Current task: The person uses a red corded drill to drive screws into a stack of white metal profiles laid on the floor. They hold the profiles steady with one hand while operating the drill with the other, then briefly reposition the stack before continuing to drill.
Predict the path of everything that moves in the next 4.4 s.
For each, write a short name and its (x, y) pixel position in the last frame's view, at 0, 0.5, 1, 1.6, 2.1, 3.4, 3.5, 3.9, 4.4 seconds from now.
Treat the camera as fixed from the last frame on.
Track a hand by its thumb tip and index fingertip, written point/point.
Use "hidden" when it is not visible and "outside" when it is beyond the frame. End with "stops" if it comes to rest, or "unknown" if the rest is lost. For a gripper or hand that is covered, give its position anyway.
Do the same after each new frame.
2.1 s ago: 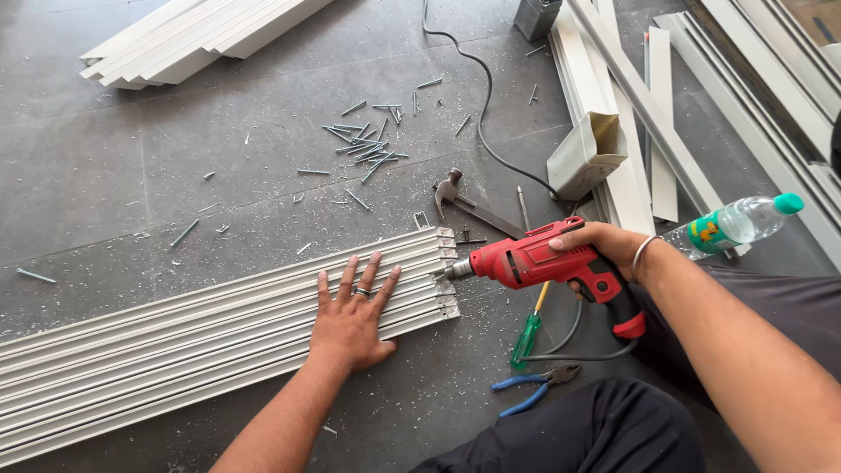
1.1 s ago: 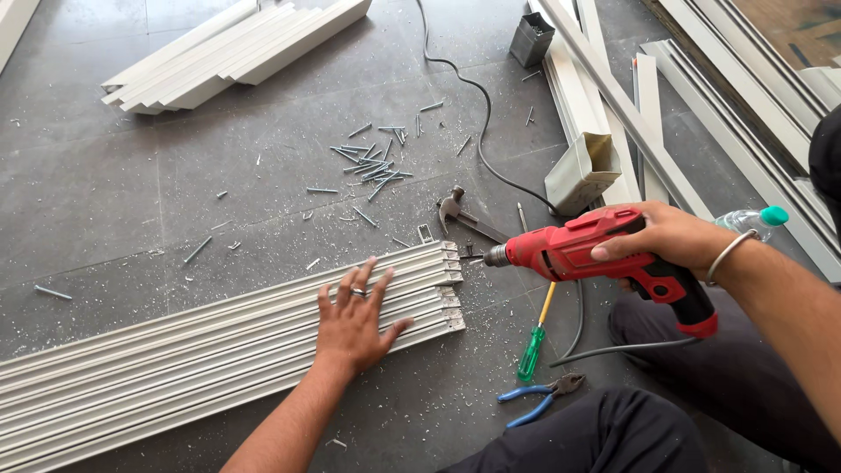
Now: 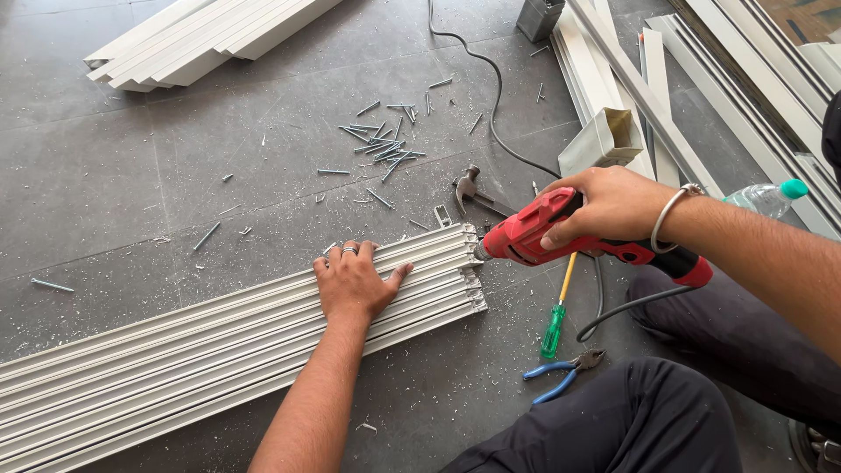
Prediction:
red corded drill: (578, 231) (577, 231) (542, 237) (513, 243) (517, 241) (509, 245) (527, 237) (575, 230) (566, 244)
left hand: (409, 267)/(368, 253) (409, 269)/(368, 254) (413, 276)/(370, 251) (412, 274)/(370, 253) (413, 277)/(371, 254) (411, 277)/(369, 256) (409, 276)/(368, 256) (403, 280)/(362, 258) (393, 285)/(355, 262)
right hand: (546, 248)/(542, 209) (547, 247)/(547, 208) (519, 248)/(520, 212) (500, 251)/(505, 217) (504, 247)/(508, 214) (508, 255)/(499, 219) (517, 245)/(509, 214) (563, 226)/(542, 221) (566, 222)/(558, 240)

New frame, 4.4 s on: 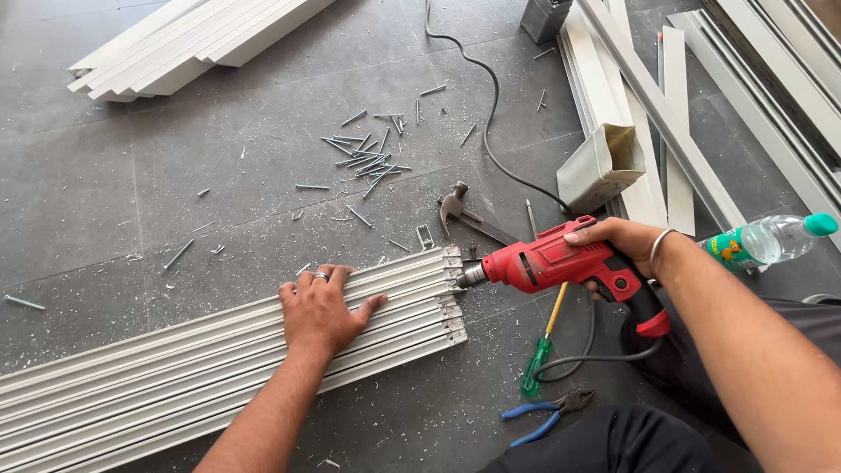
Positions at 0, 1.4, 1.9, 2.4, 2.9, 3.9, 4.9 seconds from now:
red corded drill: (568, 263) (575, 248) (566, 252) (564, 256) (541, 265) (519, 259) (470, 254)
left hand: (382, 300)/(345, 273) (392, 280)/(356, 265) stops
right hand: (568, 240)/(560, 257) (543, 250)/(547, 220) (522, 255)/(529, 219) (522, 256)/(533, 226) (501, 272)/(512, 236) (494, 266)/(507, 229) (480, 269)/(478, 239)

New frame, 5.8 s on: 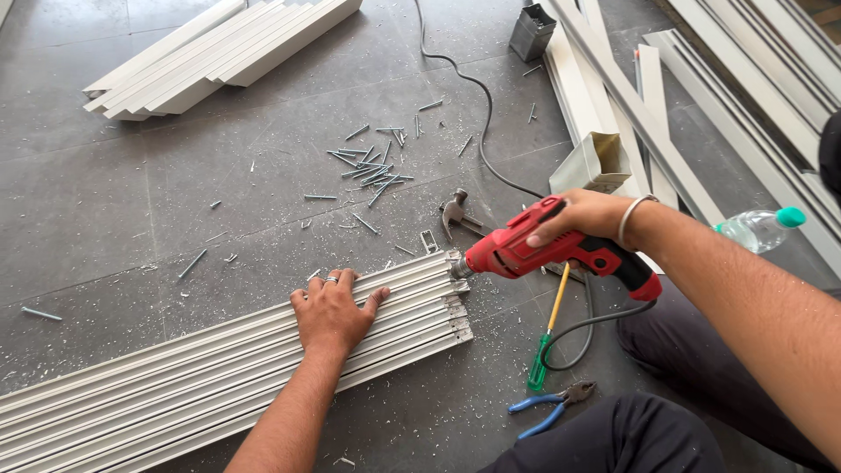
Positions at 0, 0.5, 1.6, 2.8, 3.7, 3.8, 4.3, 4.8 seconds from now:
red corded drill: (552, 246) (548, 258) (572, 246) (555, 237) (540, 241) stops
left hand: (385, 292)/(350, 279) (378, 297)/(343, 286) (380, 280)/(354, 279) (390, 280)/(364, 275) stops
right hand: (530, 246)/(518, 234) (549, 243)/(535, 251) (541, 247)/(540, 217) (519, 241)/(524, 215) (496, 242)/(512, 224) (496, 243)/(510, 223) (495, 241)/(514, 220) (497, 239)/(516, 224)

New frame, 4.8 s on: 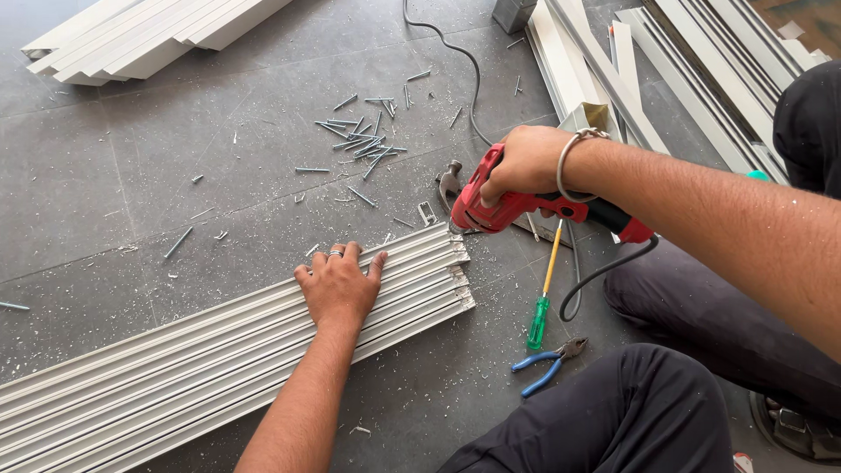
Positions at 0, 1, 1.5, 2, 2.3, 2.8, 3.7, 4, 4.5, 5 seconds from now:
red corded drill: (528, 202) (512, 209) (506, 211) (512, 207) (539, 202) (535, 214) (522, 232) (529, 229) (559, 198) (543, 195)
left hand: (381, 258)/(354, 253) (378, 258)/(351, 254) (379, 257)/(352, 253) (377, 257)/(350, 253) (372, 259)/(346, 255) (359, 265)/(333, 263) (353, 273)/(327, 271) (354, 268)/(327, 269) (366, 255)/(336, 260) (375, 254)/(346, 257)
right hand: (492, 205)/(508, 190) (483, 214)/(504, 192) (479, 214)/(494, 194) (484, 214)/(484, 190) (516, 200)/(517, 193) (538, 198)/(528, 206) (532, 212)/(518, 234) (539, 211)/(523, 228) (535, 200)/(526, 174) (512, 200)/(508, 171)

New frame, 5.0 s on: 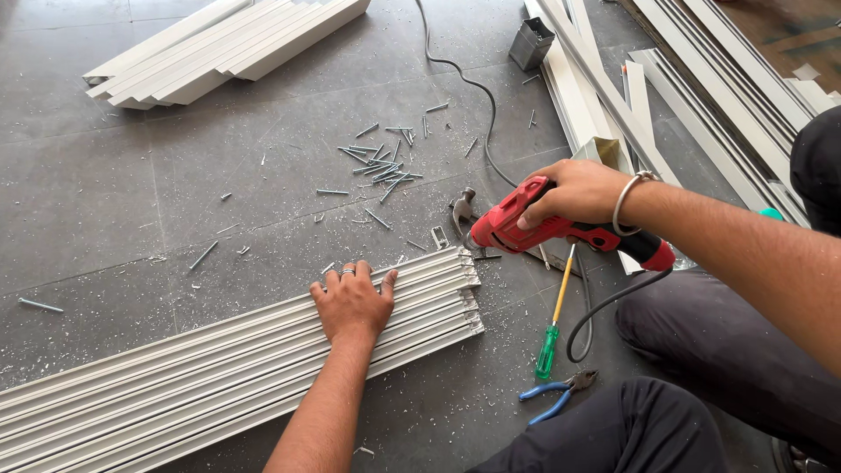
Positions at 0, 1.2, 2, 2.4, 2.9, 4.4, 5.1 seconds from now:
red corded drill: (559, 225) (546, 226) (533, 227) (519, 231) (515, 224) (610, 264) outside
left hand: (391, 275)/(362, 277) (401, 275)/(374, 279) (399, 279)/(374, 280) (396, 279)/(372, 280) (392, 280)/(369, 282) (369, 275)/(342, 266) (372, 330)/(344, 291)
right hand: (528, 228)/(524, 199) (513, 231)/(529, 212) (507, 234)/(513, 207) (502, 235)/(508, 206) (506, 239)/(500, 210) (609, 299)/(614, 247) outside/(615, 459)

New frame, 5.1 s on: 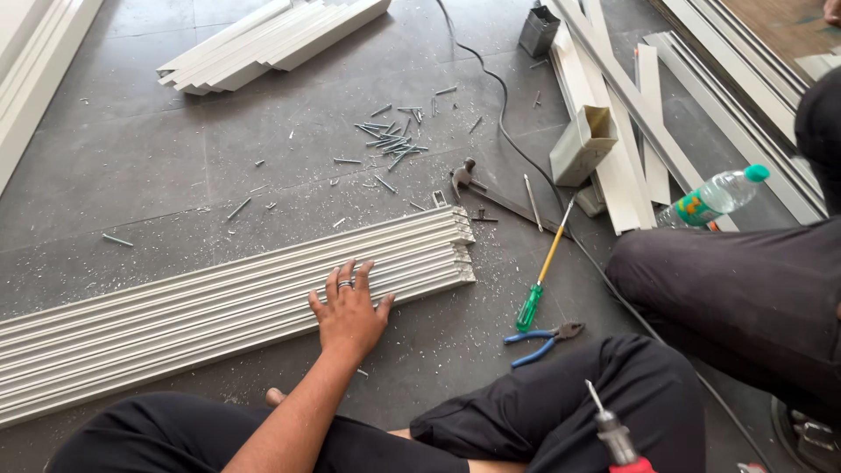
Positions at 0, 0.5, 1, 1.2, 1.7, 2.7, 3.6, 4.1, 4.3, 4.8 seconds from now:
red corded drill: (628, 460) hidden hidden hidden hidden hidden (595, 412) (595, 412) hidden hidden
bundle of white grooved metal profiles: (210, 335) (210, 335) (213, 330) (219, 329) (229, 290) (155, 238) (216, 87) (275, 293) (238, 314) (218, 342)
left hand: (390, 299)/(366, 263) (309, 284)/(268, 262) (194, 292)/(126, 348) (184, 304)/(148, 383) (96, 356)/(151, 301) (63, 182)/(79, 176) (270, 153)/(220, 103) (331, 296)/(330, 260) (327, 308)/(334, 258) (294, 347)/(297, 287)
right hand: (603, 453)/(611, 418) (426, 343)/(418, 300) (378, 306)/(365, 265) (384, 309)/(371, 263) (381, 267)/(365, 218) (335, 291)/(343, 231) (448, 76)/(322, 56) (430, 217)/(398, 191) (430, 274)/(398, 237) (386, 330)/(364, 278)

